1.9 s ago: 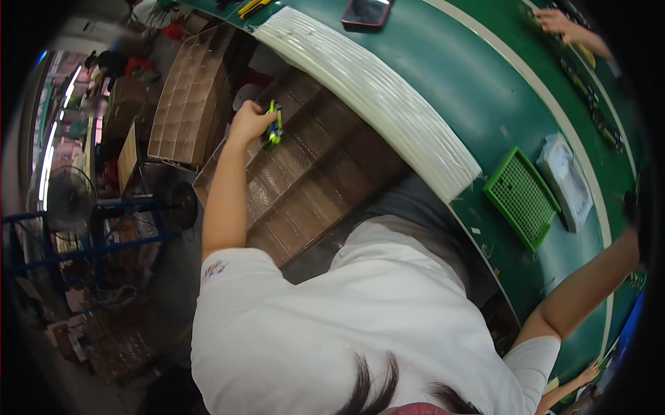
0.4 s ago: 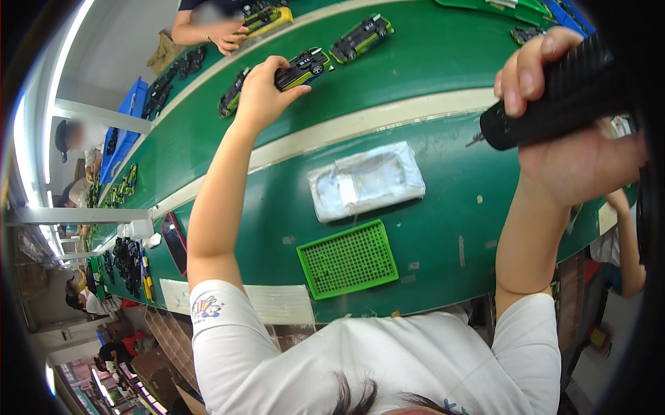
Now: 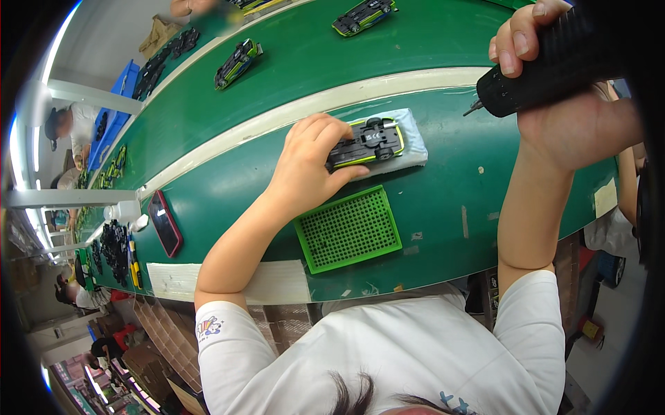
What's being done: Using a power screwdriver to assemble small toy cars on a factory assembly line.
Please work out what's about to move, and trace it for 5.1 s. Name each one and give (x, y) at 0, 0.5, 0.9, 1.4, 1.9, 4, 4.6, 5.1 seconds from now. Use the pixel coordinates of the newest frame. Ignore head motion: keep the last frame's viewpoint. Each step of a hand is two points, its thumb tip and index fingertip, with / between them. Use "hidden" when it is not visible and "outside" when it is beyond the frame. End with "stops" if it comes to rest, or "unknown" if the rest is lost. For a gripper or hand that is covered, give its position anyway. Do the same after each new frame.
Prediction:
black power screwdriver: (551, 64) (467, 184) (434, 181) (431, 187) (430, 179) (448, 74) (470, 126) (421, 161)
left hand: (356, 169)/(345, 136) (364, 157)/(361, 133) (366, 155)/(363, 132) (365, 153)/(363, 130) (365, 154)/(362, 131) (360, 163)/(358, 138) (367, 158)/(362, 135) (368, 158)/(363, 134)
right hand: (630, 169)/(561, 77) (563, 289)/(431, 162) (521, 276)/(390, 168) (509, 276)/(382, 175) (506, 276)/(382, 171) (562, 131)/(399, 80) (591, 228)/(423, 91) (516, 250)/(377, 153)

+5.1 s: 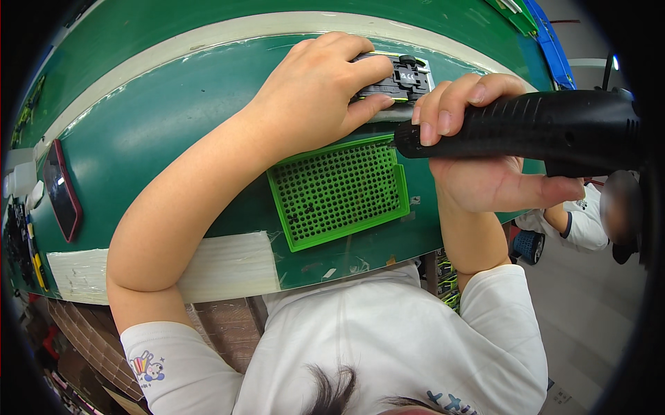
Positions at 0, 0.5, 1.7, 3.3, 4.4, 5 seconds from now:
black power screwdriver: (519, 127) (524, 119) outside (594, 62) hidden (604, 117)
black and lime toy car: (384, 79) (384, 77) (363, 80) (57, 206) (143, 342) (138, 296)
left hand: (378, 101)/(380, 71) (376, 96)/(382, 58) (336, 113)/(320, 56) (79, 205)/(47, 175) (135, 339)/(126, 346) (121, 289)/(123, 292)
right hand: (574, 226)/(483, 97) (569, 221)/(465, 97) (622, 195)/outside unknown

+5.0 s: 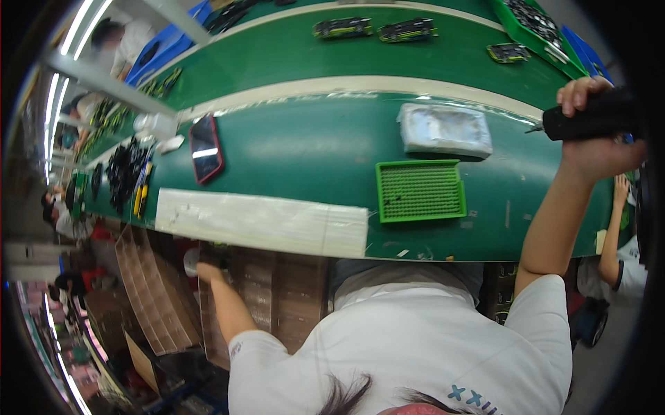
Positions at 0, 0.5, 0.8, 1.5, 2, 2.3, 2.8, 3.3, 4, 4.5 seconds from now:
black power screwdriver: (592, 117) (607, 108) (606, 103) (592, 105) (583, 100) (574, 102) (520, 94) (472, 108) (554, 134) (522, 153)
black and lime toy car: (407, 31) (407, 31) (422, 36) (453, 132) (454, 130) (456, 130) (458, 131) (461, 135) (467, 129) (463, 129)
left hand: (209, 251)/(208, 255) (394, 34)/(388, 18) (420, 51)/(413, 32) (442, 149)/(446, 122) (449, 132)/(454, 111) (451, 135)/(458, 118) (454, 134)/(458, 118) (453, 135)/(456, 121) (459, 131)/(462, 119) (459, 132)/(462, 117)

